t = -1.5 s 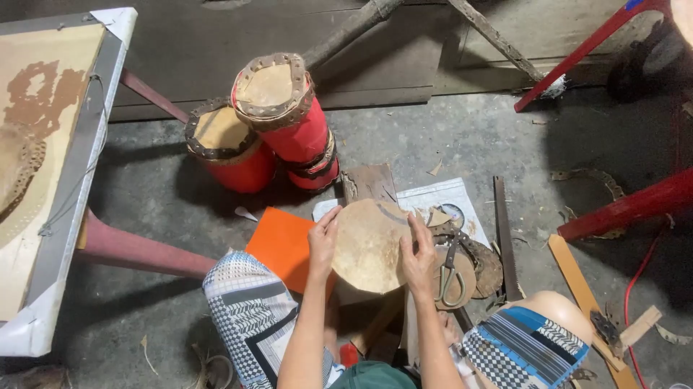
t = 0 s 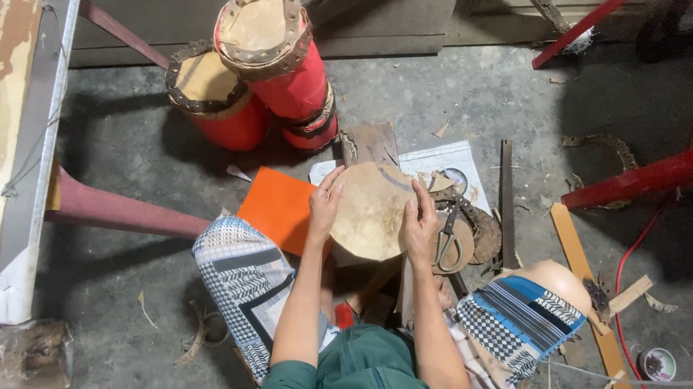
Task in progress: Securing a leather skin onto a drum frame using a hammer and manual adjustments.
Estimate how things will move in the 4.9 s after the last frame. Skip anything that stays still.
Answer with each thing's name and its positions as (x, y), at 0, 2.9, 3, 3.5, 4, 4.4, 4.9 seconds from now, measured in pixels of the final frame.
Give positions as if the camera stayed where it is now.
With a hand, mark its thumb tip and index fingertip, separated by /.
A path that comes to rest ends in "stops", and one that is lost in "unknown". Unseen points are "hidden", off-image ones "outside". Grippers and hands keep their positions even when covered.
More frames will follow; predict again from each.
left hand: (341, 187)/(344, 169) (316, 103)/(352, 106) (315, 94)/(349, 94) (278, 83)/(310, 52) (209, 135)/(198, 31) (337, 177)/(327, 157) (335, 191)/(335, 175)
right hand: (410, 200)/(413, 181) (650, 141)/(662, 111) (674, 143)/(687, 112) unknown

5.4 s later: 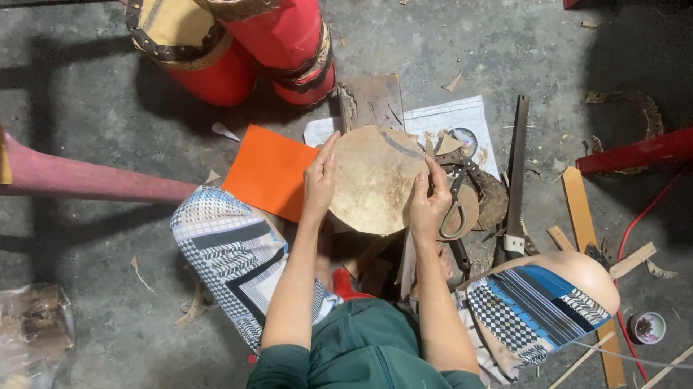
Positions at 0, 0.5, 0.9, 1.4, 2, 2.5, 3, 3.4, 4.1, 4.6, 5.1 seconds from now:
round pale leather drum skin: (375, 179) (379, 178) (352, 199) (364, 206) (331, 206) (376, 188) (375, 181) (374, 180) (392, 174) (409, 173) (411, 172)
left hand: (333, 155)/(338, 134) (330, 153)/(338, 134) (316, 157)/(329, 156) (314, 159)/(324, 163) (294, 172)/(325, 138) (329, 157)/(328, 140) (338, 158)/(340, 133) (341, 150)/(347, 131) (346, 148)/(349, 130) stops
right hand: (423, 172)/(426, 156) (419, 171)/(422, 156) (362, 238)/(351, 230) (377, 230)/(367, 221) (332, 252)/(318, 243) (421, 191)/(426, 171) (421, 178)/(431, 160) (419, 175)/(429, 157) (417, 173)/(426, 156) (488, 193)/(493, 192) (464, 179)/(465, 178)

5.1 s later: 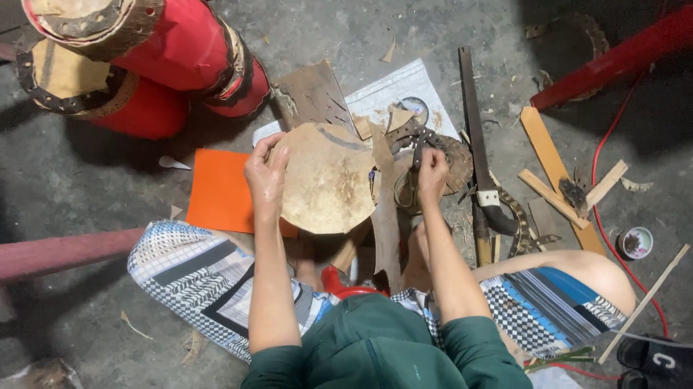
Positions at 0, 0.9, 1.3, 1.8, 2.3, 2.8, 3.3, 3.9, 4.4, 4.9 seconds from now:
large curved leather offcut: (384, 211) (384, 211) (384, 211) (416, 211) (513, 179) (517, 217) (533, 215) stops
metal scissors: (412, 173) (412, 173) (412, 173) (412, 173) (412, 173) (412, 173) (412, 173) (412, 173) (412, 173) (413, 198)
dark perforated leather ring strip: (433, 139) (436, 144) (450, 158) (450, 158) (450, 158) (450, 158) (440, 156) (441, 155) (428, 154) (417, 166)
small brown leather disc: (407, 180) (407, 180) (407, 180) (407, 180) (407, 180) (407, 180) (407, 180) (407, 180) (407, 180) (428, 203)
right hand: (420, 153)/(422, 151) (447, 156)/(459, 152) (418, 154)/(415, 154) (427, 148)/(423, 150) (577, 117)/(567, 135) (537, 168)/(548, 172) (415, 173)/(440, 175) (404, 182)/(434, 166) (438, 178)/(452, 138) (420, 174)/(444, 157)

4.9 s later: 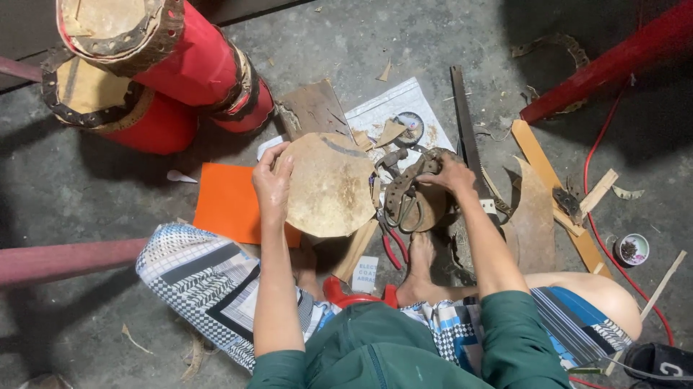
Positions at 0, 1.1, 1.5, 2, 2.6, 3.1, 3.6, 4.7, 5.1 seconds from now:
metal scissors: (410, 199) (480, 218) (460, 225) stops
dark perforated leather ring strip: (415, 171) (463, 210) (447, 217) (500, 200) stops
small brown leather disc: (426, 203) (496, 206) (477, 225) (485, 215) (485, 215) (485, 215) (485, 215) hidden hidden
small triangular leather scrap: (390, 132) (390, 132) (390, 132) (388, 126) (409, 191) (417, 215) stops
left hand: (293, 160)/(289, 144) (294, 159)/(290, 143) (293, 158)/(288, 143) (293, 156)/(289, 140) (292, 154)/(289, 137) (292, 155)/(289, 139) (293, 154)/(290, 136) (293, 158)/(292, 141) (301, 160)/(303, 142)
right hand: (419, 180)/(442, 164) (467, 186)/(474, 177) (453, 198)/(461, 191) (405, 124)/(415, 119) (413, 157)/(413, 154) (411, 133)/(414, 133) (416, 131)/(415, 130) (418, 113)/(415, 107) (389, 97)/(388, 86)

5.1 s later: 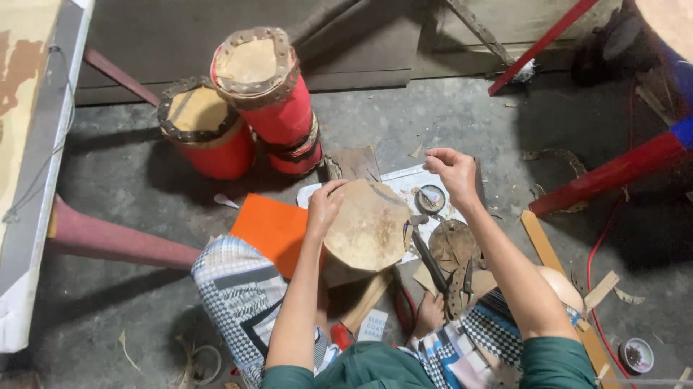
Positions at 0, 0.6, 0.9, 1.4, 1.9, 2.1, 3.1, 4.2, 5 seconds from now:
thin metal nail: hidden (374, 173) (381, 174) hidden hidden hidden (425, 159) (365, 173) (364, 180)
right hand: (427, 162)/(427, 154) (384, 176)/(383, 173) (391, 168)/(390, 167) (411, 158)/(413, 157) (432, 188)/(431, 187) (418, 212)/(417, 210) (433, 157)/(431, 161) (375, 179)/(372, 177) (371, 183)/(370, 186)

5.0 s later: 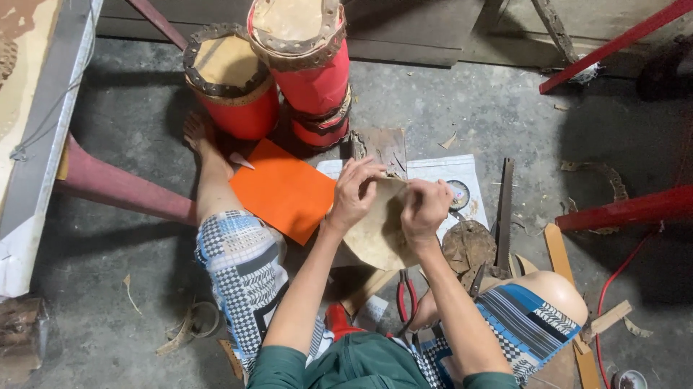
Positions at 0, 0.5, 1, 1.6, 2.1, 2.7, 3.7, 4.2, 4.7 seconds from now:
thin metal nail: (400, 178) (400, 171) (401, 164) hidden hidden hidden hidden hidden hidden
left hand: (375, 182)/(382, 179) (373, 190)/(375, 188) (374, 183)/(375, 174) (368, 181)/(375, 171) (370, 177)/(368, 173) stops
right hand: (406, 183)/(406, 186) (397, 199)/(394, 204) (395, 180)/(399, 181) (376, 171)/(380, 174) (374, 173)/(377, 175) stops

